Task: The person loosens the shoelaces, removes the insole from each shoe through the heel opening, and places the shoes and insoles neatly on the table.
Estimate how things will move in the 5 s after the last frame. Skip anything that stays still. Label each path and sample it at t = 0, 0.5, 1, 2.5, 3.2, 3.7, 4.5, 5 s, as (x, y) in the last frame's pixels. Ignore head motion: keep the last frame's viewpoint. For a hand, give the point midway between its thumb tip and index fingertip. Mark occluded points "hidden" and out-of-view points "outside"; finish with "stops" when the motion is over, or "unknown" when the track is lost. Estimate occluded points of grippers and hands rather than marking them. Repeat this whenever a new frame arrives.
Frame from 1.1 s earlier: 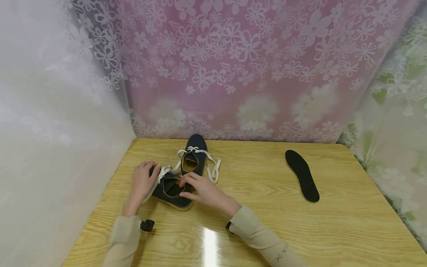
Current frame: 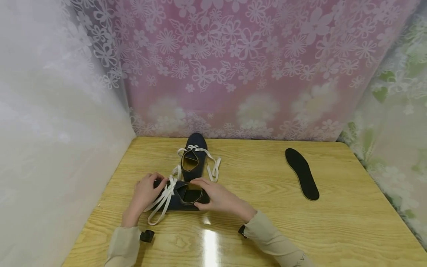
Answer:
navy canvas shoe: (179, 195) (188, 198) (196, 199) (204, 201) (215, 201) (220, 201) (242, 196) (241, 194)
white shoelace: (168, 193) (180, 197) (189, 199) (202, 201) (215, 201) (219, 200) (238, 196) (238, 196)
white shoelace: (192, 149) (192, 149) (189, 151) (183, 152) (191, 149) stops
left hand: (171, 179) (179, 181) (185, 177) (173, 157) (185, 178) (202, 187) (233, 191) (237, 189)
right hand: (197, 192) (211, 192) (220, 193) (231, 197) (236, 197) (240, 196) (260, 193) (258, 190)

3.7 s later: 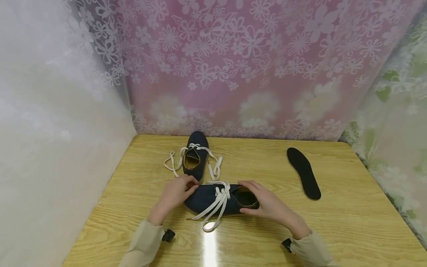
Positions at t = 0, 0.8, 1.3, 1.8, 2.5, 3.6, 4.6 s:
navy canvas shoe: (222, 200) (243, 195) (243, 193) (243, 193) (241, 193) hidden (241, 193)
white shoelace: (220, 199) (240, 195) (239, 195) (240, 195) (238, 194) (238, 191) (240, 189)
left hand: (204, 186) (235, 190) (239, 188) (237, 188) (237, 184) unknown
right hand: (242, 195) (261, 192) (260, 189) (252, 182) (243, 188) (242, 177) (246, 176)

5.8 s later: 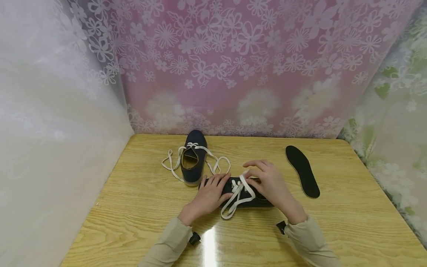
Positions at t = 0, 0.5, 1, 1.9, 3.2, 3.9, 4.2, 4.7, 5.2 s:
white shoelace: (240, 189) (243, 188) (241, 190) (239, 190) (240, 191) (251, 188) (245, 190) (241, 190) (238, 192)
right hand: (249, 178) (249, 172) (247, 178) (247, 180) (250, 177) (257, 166) (249, 169) (249, 170) (234, 197)

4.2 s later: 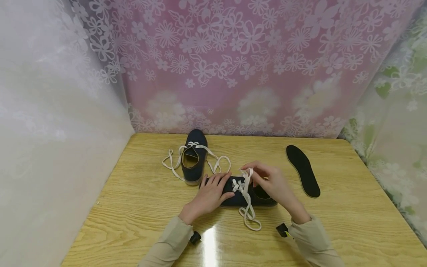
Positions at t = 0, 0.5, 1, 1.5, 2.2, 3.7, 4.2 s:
right hand: (250, 169) (249, 169) (235, 196) (238, 172) (251, 158) (248, 178) (248, 180)

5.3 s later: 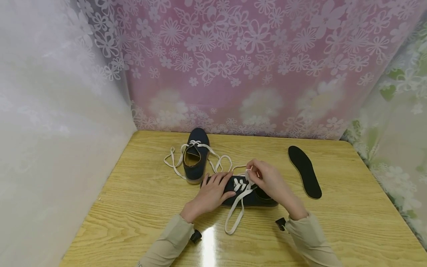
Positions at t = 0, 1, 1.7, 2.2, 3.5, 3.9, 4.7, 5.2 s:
white shoelace: (246, 188) (248, 185) (246, 185) (247, 184) (247, 184) (244, 184) (246, 180) (248, 177)
right hand: (251, 171) (258, 163) (256, 175) (261, 164) (266, 168) (252, 183) (259, 173) (262, 166)

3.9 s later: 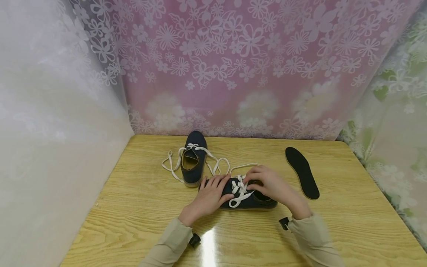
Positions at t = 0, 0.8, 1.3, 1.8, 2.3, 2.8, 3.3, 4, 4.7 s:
white shoelace: (242, 186) (244, 182) (245, 179) (247, 177) (246, 179) stops
right hand: (249, 185) (256, 175) (259, 168) (274, 158) (274, 159) (253, 167) (253, 175) (258, 162) (251, 175)

